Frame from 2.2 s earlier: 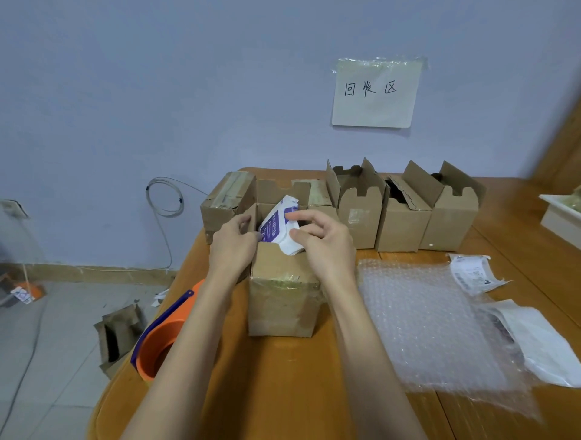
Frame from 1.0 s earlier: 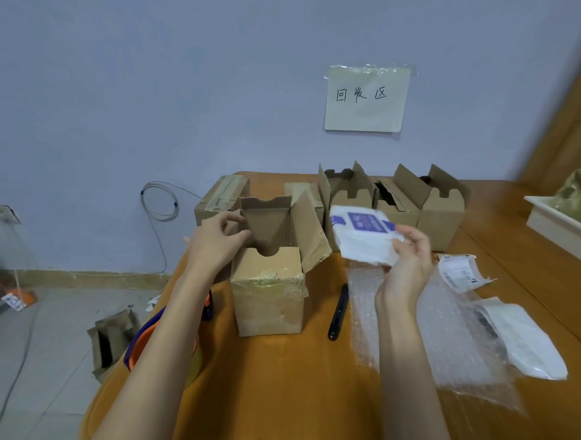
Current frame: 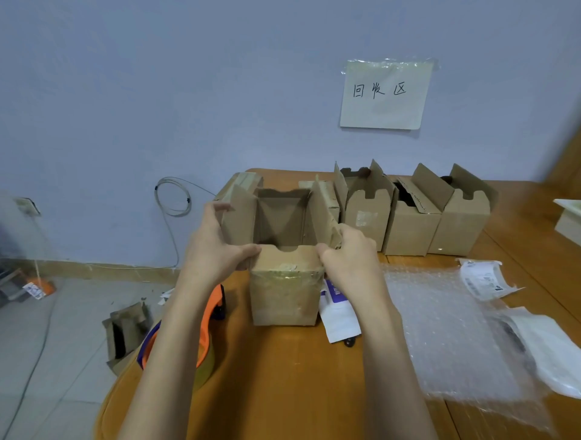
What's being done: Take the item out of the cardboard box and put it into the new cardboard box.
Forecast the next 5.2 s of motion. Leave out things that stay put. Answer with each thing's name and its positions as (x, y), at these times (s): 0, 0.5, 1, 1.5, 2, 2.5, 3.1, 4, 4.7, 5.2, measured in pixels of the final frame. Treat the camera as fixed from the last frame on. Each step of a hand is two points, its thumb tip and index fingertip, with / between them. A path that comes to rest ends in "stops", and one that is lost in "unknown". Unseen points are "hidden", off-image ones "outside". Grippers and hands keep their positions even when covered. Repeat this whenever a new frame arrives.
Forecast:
white and purple wet wipes pack: (338, 310) (338, 310) (338, 310) (338, 310) (338, 310) (338, 310) (338, 310) (338, 310) (338, 310) (336, 295)
worn taped cardboard box: (285, 263) (269, 237) (269, 233) (272, 203) (272, 204) (273, 192) stops
clean brown cardboard box: (364, 207) (364, 207) (364, 207) (364, 207) (364, 207) (362, 210) (367, 206) (368, 211) (287, 289) (278, 288)
left hand: (261, 246)/(233, 206) (247, 215)/(218, 189) (244, 214)/(231, 201) (249, 191)/(242, 174) (258, 195)/(252, 178) (357, 179)/(336, 182) (341, 178)/(349, 197) (326, 165)/(333, 196) (234, 251)/(236, 241) (232, 257)/(240, 251)
right hand: (322, 242)/(322, 241) (305, 211)/(312, 198) (299, 216)/(310, 206) (288, 179)/(291, 185) (285, 192)/(296, 190) (391, 176)/(409, 179) (389, 184)/(406, 195) (398, 173)/(406, 191) (313, 267)/(326, 258) (337, 280)/(375, 267)

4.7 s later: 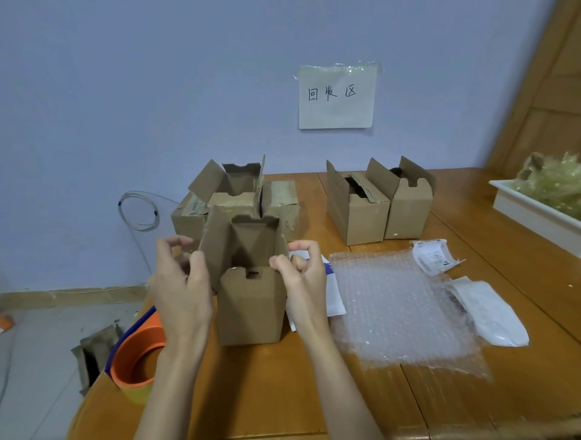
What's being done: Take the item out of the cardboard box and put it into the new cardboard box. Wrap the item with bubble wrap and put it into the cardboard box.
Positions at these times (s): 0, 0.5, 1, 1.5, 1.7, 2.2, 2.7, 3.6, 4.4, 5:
white and purple wet wipes pack: (329, 289) (301, 286) (299, 276) (272, 170) (260, 224) (252, 244) (247, 247) (238, 240) (250, 246) (250, 246)
clean brown cardboard box: (251, 283) (242, 284) (245, 285) (254, 289) (255, 296) (254, 297) (257, 290) (255, 280) (257, 270) (257, 270)
bubble wrap sheet: (399, 307) (399, 307) (399, 307) (399, 307) (399, 307) (399, 307) (399, 307) (399, 307) (380, 306) (367, 289)
left hand: (194, 252)/(195, 243) (192, 258)/(201, 253) (195, 258)/(220, 251) (223, 264)/(221, 240) (227, 259)/(215, 239) (228, 273)/(215, 242) (245, 276)/(219, 235) (248, 277)/(216, 233) (373, 300)/(347, 281) (361, 285)/(336, 251)
right hand: (270, 259)/(283, 250) (301, 272)/(336, 256) (300, 260)/(306, 239) (278, 150)/(292, 128) (259, 188)/(255, 178) (249, 205)/(253, 198) (244, 211)/(242, 212) (246, 267)/(238, 259) (371, 279)/(390, 264) (369, 274)/(379, 269)

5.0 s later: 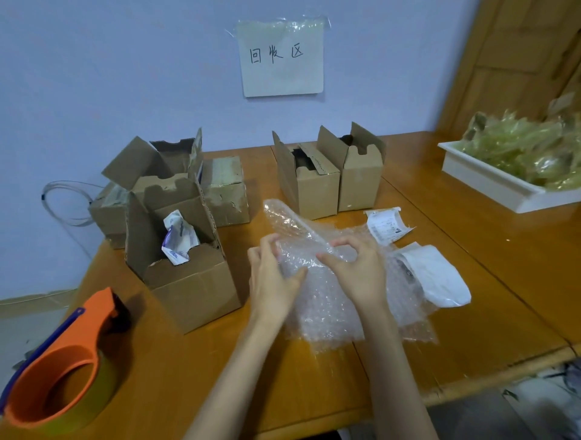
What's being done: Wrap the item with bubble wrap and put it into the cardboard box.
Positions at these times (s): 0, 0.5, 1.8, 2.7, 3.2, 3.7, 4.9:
bubble wrap sheet: (320, 268) (312, 274) (311, 237) (298, 246) (305, 254) (305, 244) (304, 234)
left hand: (310, 265)/(282, 231) (282, 257)/(273, 213) (311, 205)/(269, 202) (266, 221)/(263, 215) (287, 232)/(281, 223) (286, 245)/(288, 231) (280, 213)/(273, 175)
right hand: (318, 253)/(328, 246) (337, 261)/(352, 246) (336, 223)/(332, 213) (319, 245)/(317, 226) (303, 228)/(307, 231) (328, 240)/(320, 228) (307, 209)/(320, 200)

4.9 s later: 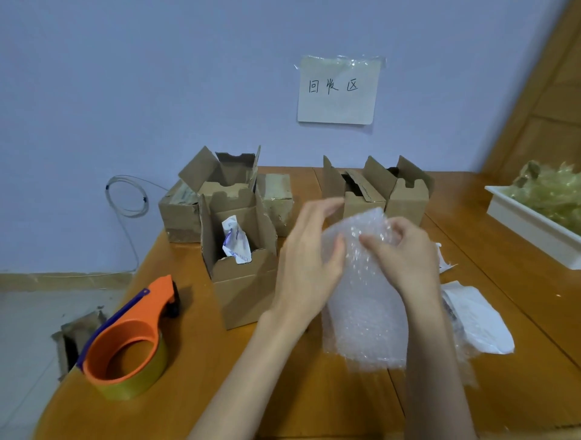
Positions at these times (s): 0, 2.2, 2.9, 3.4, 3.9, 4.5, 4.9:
bubble wrap sheet: (359, 254) (264, 234) stops
bubble wrap sheet: (368, 327) (368, 327) (382, 305) (374, 278) (365, 281) (367, 282) (370, 293)
left hand: (340, 232)/(339, 197) (274, 158)/(272, 169) (364, 295)/(332, 264) (339, 275)/(349, 238) (312, 256)/(316, 231) (320, 277)/(312, 242) (323, 270)/(317, 259)
right hand: (361, 232)/(373, 225) (309, 205)/(306, 185) (393, 289)/(395, 280) (385, 264)/(390, 264) (399, 280)/(413, 276) (402, 286)/(394, 260) (397, 283)/(395, 275)

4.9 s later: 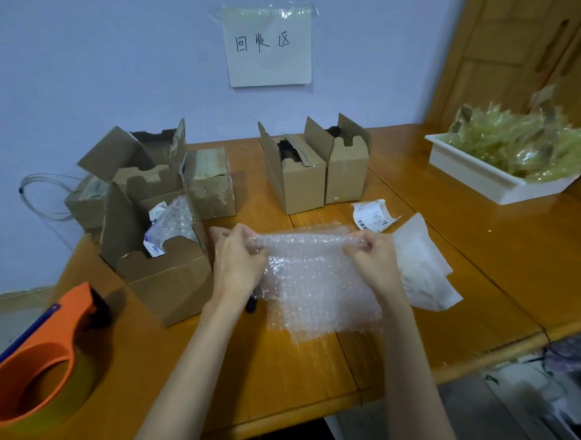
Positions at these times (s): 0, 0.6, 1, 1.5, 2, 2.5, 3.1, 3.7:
clean brown cardboard box: (162, 260) (162, 260) (162, 260) (162, 260) (162, 260) (162, 260) (162, 260) (155, 272)
bubble wrap sheet: (307, 263) (316, 210) (310, 247) (309, 257) (313, 270) (289, 247) (287, 216) (142, 194)
left hand: (263, 247)/(256, 235) (301, 214)/(302, 213) (285, 228)/(291, 230) (277, 253)/(285, 247) (297, 240)/(281, 234) (273, 226)/(264, 220) (279, 229)/(250, 184) (120, 231)/(120, 217)
right hand: (340, 246)/(339, 239) (332, 223)/(365, 212) (324, 236)/(322, 239) (327, 244)/(321, 238) (320, 238)/(318, 228) (296, 234)/(298, 233) (284, 209)/(303, 215) (151, 161)/(153, 161)

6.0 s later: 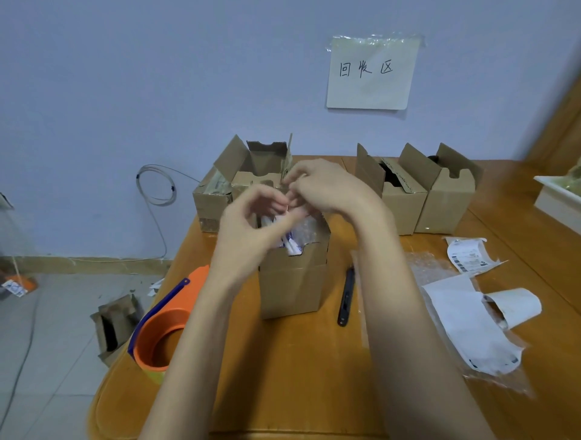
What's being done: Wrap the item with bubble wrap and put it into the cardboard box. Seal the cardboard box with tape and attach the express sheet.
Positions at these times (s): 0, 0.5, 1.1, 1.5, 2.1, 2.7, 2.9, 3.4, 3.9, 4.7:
clean brown cardboard box: (292, 268) (294, 261) (288, 260) (290, 258) (291, 264) (280, 266) stops
bubble wrap sheet: (307, 230) (307, 230) (294, 220) (285, 222) hidden hidden hidden hidden hidden hidden
orange and blue tape dispenser: (168, 328) (168, 328) (168, 328) (168, 328) (168, 328) (174, 331) (174, 333) (181, 301) (248, 196) (293, 178)
left hand: (303, 212)/(288, 209) (281, 169)/(269, 185) (231, 216)/(236, 224) (247, 229)/(231, 198) (245, 232)/(256, 228) (200, 307)/(172, 278) (192, 329)/(168, 284) (169, 290)/(154, 267) (213, 193)/(200, 166) (205, 159)/(234, 180)
right hand: (300, 184)/(285, 192) (291, 258)/(333, 198) (316, 243)/(344, 210) (348, 212)/(331, 229) (322, 237)/(328, 231) (279, 221)/(284, 228) (281, 217)/(287, 224) (284, 228)/(283, 228) (273, 244)/(288, 179) (301, 180)/(308, 166)

